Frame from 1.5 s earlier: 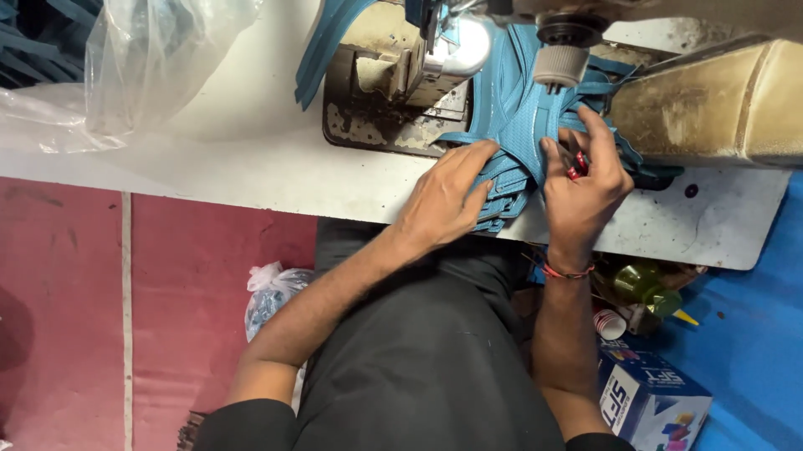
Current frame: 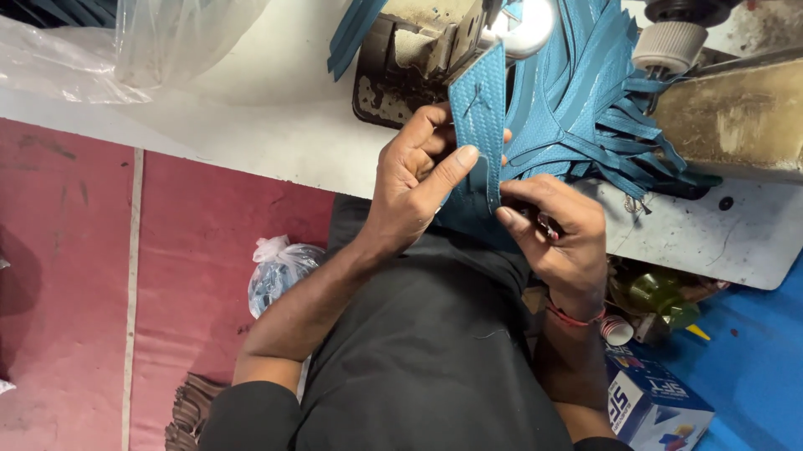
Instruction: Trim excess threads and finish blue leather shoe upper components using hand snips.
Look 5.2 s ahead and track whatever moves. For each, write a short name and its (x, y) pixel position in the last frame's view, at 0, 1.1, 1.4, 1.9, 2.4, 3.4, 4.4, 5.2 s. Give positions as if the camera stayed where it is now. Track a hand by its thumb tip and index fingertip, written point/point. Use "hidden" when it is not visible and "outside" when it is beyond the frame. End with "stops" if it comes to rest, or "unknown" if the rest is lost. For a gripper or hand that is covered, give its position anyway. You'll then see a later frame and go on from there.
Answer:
red-handled thread snips: (548, 228) (537, 241) (537, 233) (570, 182) (515, 172) (514, 164) (579, 177) (583, 197)
left hand: (470, 153)/(478, 117) (438, 218)/(448, 191) (469, 190)/(468, 162) (465, 140)/(453, 117) (476, 160)/(497, 119) (477, 159)/(495, 122) (481, 153)/(470, 92) (493, 152)/(492, 134)
right hand: (497, 212)/(499, 189) (519, 181)/(526, 176) (510, 194)/(514, 183) (543, 178)/(575, 142) (502, 184)/(538, 138) (504, 181)/(532, 134) (560, 167)/(579, 132) (525, 177)/(533, 183)

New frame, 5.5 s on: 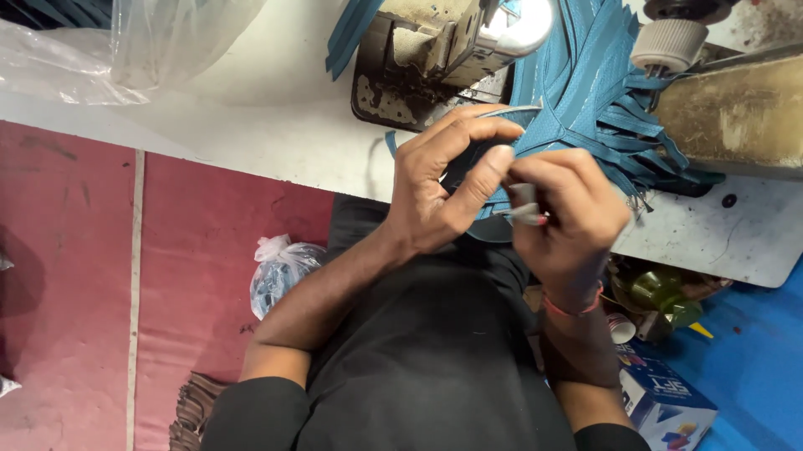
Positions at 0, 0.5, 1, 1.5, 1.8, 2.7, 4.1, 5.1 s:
red-handled thread snips: (528, 210) (586, 155) (563, 150) (563, 151) (624, 175) (569, 185) (534, 194) (540, 148)
blue leather shoe upper piece: (483, 157) (486, 147) (504, 153) (505, 153) (497, 144) (439, 129) (410, 121) (430, 104)
left hand: (495, 152)/(506, 138) (499, 142)/(500, 139) (505, 153)/(502, 153) (501, 155)/(498, 159) (495, 140)/(491, 148) (463, 96)/(463, 46) (442, 44)/outside (449, 59)/(444, 3)
right hand: (512, 173)/(521, 168) (553, 152)/(587, 126) (537, 143)/(556, 135) (546, 143)/(567, 137) (581, 152)/(585, 141) (527, 145)/(526, 144) (499, 165)/(500, 153) (508, 117)/(522, 113)

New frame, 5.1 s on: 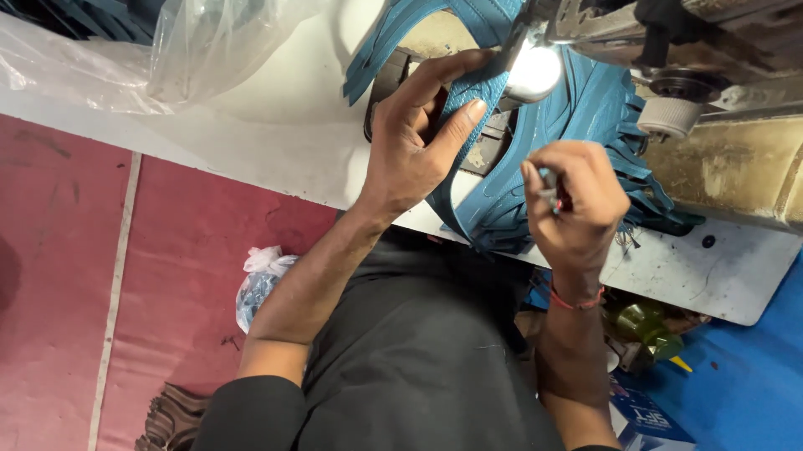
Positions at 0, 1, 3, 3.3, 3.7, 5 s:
red-handled thread snips: (553, 192) (584, 62) (600, 169) (553, 194) (528, 156) (564, 184)
left hand: (478, 108)/(479, 61) outside/(512, 6) unknown
right hand: (526, 161)/(540, 160) (615, 79)/(604, 66) (572, 146)/(586, 131) (513, 159)/(528, 134) (511, 119)/(525, 90) (525, 172)/(525, 166)

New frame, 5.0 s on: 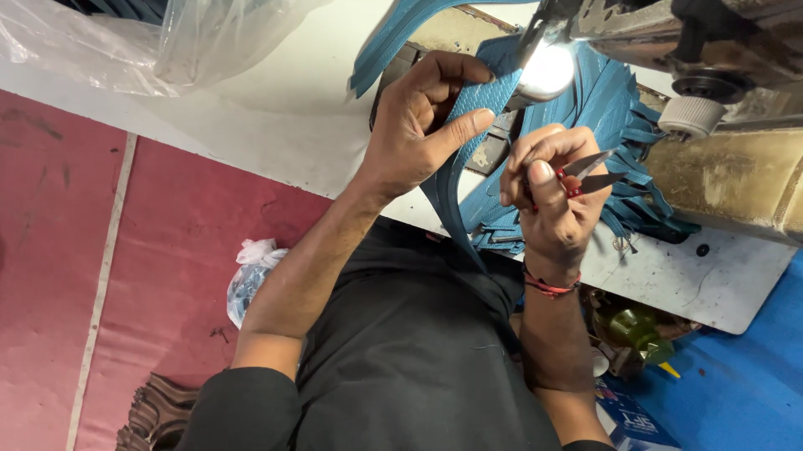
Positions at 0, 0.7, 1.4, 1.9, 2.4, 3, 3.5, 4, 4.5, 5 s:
red-handled thread snips: (581, 179) (601, 212) (602, 228) (613, 237) (601, 246) (624, 262) (632, 247) (672, 274) (728, 300) (729, 300)
blue leather shoe upper piece: (464, 135) (480, 123) (480, 123) (485, 124) (489, 118) (496, 113) (494, 112) (495, 111) (500, 102) (499, 98)
left hand: (486, 119)/(479, 81) (502, 97)/(494, 60) (505, 80)/(497, 49) (499, 61)/(507, 28) (503, 44)/(507, 29) (504, 24)/(504, 21) (487, 82)/(486, 54) (495, 74)/(492, 64) (500, 55)/(498, 50) (494, 49)/(503, 28)
right hand: (543, 165)/(541, 160) (560, 202)/(560, 200) (561, 220)/(562, 220) (570, 231)/(571, 229) (559, 238)/(561, 239) (583, 258)/(584, 259) (609, 221)/(615, 233) (649, 248)/(657, 249) (695, 275)/(703, 277) (698, 278)/(699, 279)

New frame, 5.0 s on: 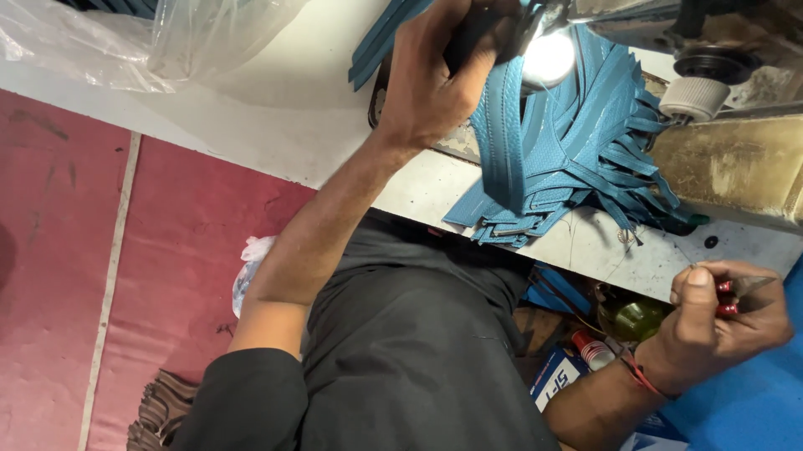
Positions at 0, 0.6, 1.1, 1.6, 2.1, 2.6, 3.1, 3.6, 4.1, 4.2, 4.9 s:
red-handled thread snips: (735, 296) (760, 316) (593, 174) (571, 138) (648, 144) (656, 154) (670, 226) (665, 253) (655, 269) (660, 273) (635, 260)
blue leather shoe upper piece: (498, 90) (499, 84) (494, 76) stops
left hand: (492, 40)/(501, 18) (506, 22)/(495, 7) (505, 118)/(503, 69) (497, 117)/(499, 57) (501, 105)/(501, 51) (507, 85)/(508, 34) (506, 83)/(506, 33) (508, 77)/(511, 17) (508, 67)/(515, 12) (508, 65)/(519, 11) (496, 92)/(495, 24)
right hand: (703, 273)/(704, 275) (724, 289)/(728, 299) (561, 131)/(585, 112) (535, 94)/(549, 93) (608, 115)/(605, 128) (630, 151)/(609, 165) (632, 219)/(623, 230) (630, 245)/(623, 256) (615, 248)/(617, 266) (621, 252)/(622, 270) (606, 232)/(613, 224)

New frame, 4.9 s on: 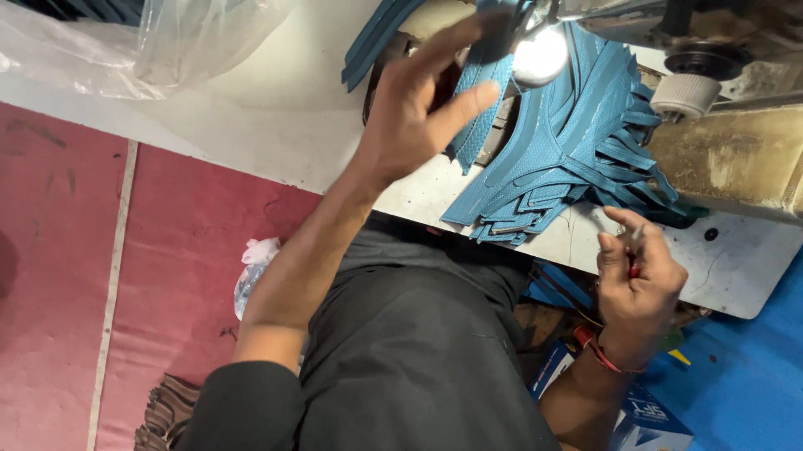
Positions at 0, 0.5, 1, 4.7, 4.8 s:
red-handled thread snips: (635, 257) (646, 276) (686, 292) hidden (738, 345)
blue leather shoe upper piece: (486, 69) (487, 72) (493, 63) (501, 33) (501, 33)
left hand: (490, 90)/(488, 20) (477, 111)/(486, 40) (482, 95)/(490, 34) (536, 149)/(545, 143) (494, 140)/(529, 136)
right hand: (606, 229)/(612, 221) (615, 237)/(625, 260) (661, 266)/(657, 282) unknown

